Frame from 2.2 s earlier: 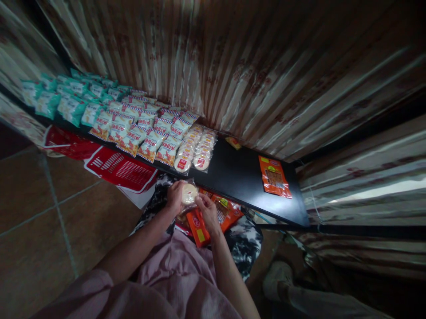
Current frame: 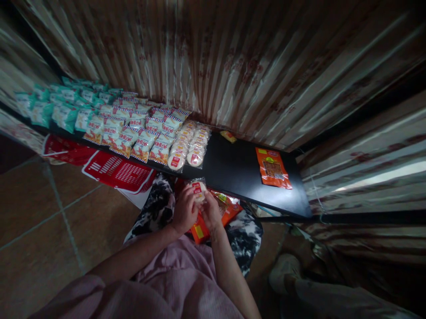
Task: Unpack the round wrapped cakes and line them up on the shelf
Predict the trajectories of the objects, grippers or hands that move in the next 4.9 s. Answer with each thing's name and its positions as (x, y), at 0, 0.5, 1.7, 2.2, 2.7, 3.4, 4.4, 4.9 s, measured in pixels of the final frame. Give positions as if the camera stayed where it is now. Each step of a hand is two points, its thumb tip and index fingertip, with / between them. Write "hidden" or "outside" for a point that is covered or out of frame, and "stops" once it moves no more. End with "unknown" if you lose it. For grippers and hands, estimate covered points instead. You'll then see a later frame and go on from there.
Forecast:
round wrapped cake with red label: (198, 191) (195, 186) (190, 181) (191, 174) (192, 172) (193, 180) (187, 182) (185, 179)
left hand: (193, 203)/(200, 197) (187, 202)/(195, 195) (181, 187)/(185, 182) (181, 180)/(185, 173) (183, 177)/(187, 174) (187, 188)/(191, 181) (180, 181)/(176, 174) (177, 177)/(176, 169)
right hand: (205, 192)/(202, 191) (198, 191)/(198, 188) (194, 184)/(193, 183) (197, 174)/(194, 175) (199, 175)/(196, 174) (199, 180)/(196, 179) (191, 185)/(194, 180) (192, 180)/(194, 181)

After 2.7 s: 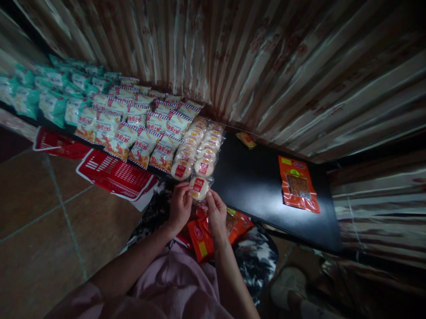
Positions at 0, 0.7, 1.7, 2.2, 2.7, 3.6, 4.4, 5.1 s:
round wrapped cake with red label: (199, 188) (200, 200) (192, 200) (189, 196) (191, 193) (193, 194) (187, 197) (185, 204)
left hand: (188, 193)/(193, 190) (192, 209)/(198, 203) (183, 198)/(179, 187) (181, 192)/(180, 182) (184, 188)/(181, 178) (185, 196)/(184, 186) (188, 206)/(186, 194) (180, 207)/(183, 201)
right hand: (208, 193)/(203, 189) (208, 203)/(203, 198) (197, 207)/(201, 197) (199, 200)/(201, 198) (199, 197)/(201, 192) (199, 200)/(201, 198) (188, 213)/(188, 207) (193, 211)/(193, 205)

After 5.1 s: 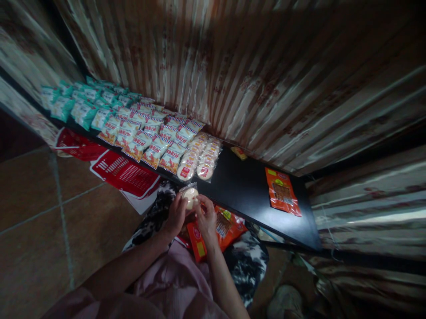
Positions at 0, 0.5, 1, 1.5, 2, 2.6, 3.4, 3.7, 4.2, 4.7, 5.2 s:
round wrapped cake with red label: (190, 198) (190, 202) (190, 201) (191, 201) (196, 201) (202, 193) (199, 191) (202, 184) (205, 177) stops
left hand: (186, 199)/(188, 195) (186, 197)/(189, 196) (187, 196)/(190, 196) (188, 195)/(191, 196) (192, 194)/(194, 196) (196, 196)/(199, 191) (190, 193)/(192, 185) (194, 185)/(199, 177) (198, 179)/(204, 170) (196, 178)/(202, 172) (197, 180)/(203, 176)
right hand: (197, 203)/(196, 199) (198, 203)/(198, 199) (198, 201)/(200, 197) (200, 201)/(200, 199) (203, 202)/(207, 195) (205, 199)/(199, 195) (202, 196)/(201, 194) (206, 190)/(204, 189) (208, 181)/(210, 182) stops

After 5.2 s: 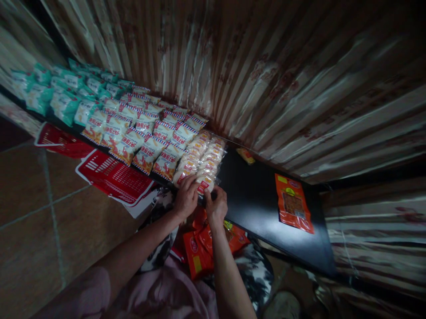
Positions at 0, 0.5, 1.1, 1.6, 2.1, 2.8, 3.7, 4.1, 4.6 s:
round wrapped cake with red label: (205, 183) (205, 183) (204, 185) (205, 181) (205, 173) (205, 171) (207, 172) (207, 171) (208, 175)
left hand: (195, 189)/(202, 185) (194, 191)/(203, 189) (194, 192)/(191, 175) (190, 188)/(189, 173) (191, 186)/(190, 170) (193, 186)/(191, 170) (195, 188)/(197, 174) stops
right hand: (208, 189)/(211, 187) (207, 189)/(215, 186) (213, 193)/(218, 186) (204, 178)/(210, 168) (202, 179)/(204, 168) (201, 179)/(203, 169) (204, 179)/(207, 168) stops

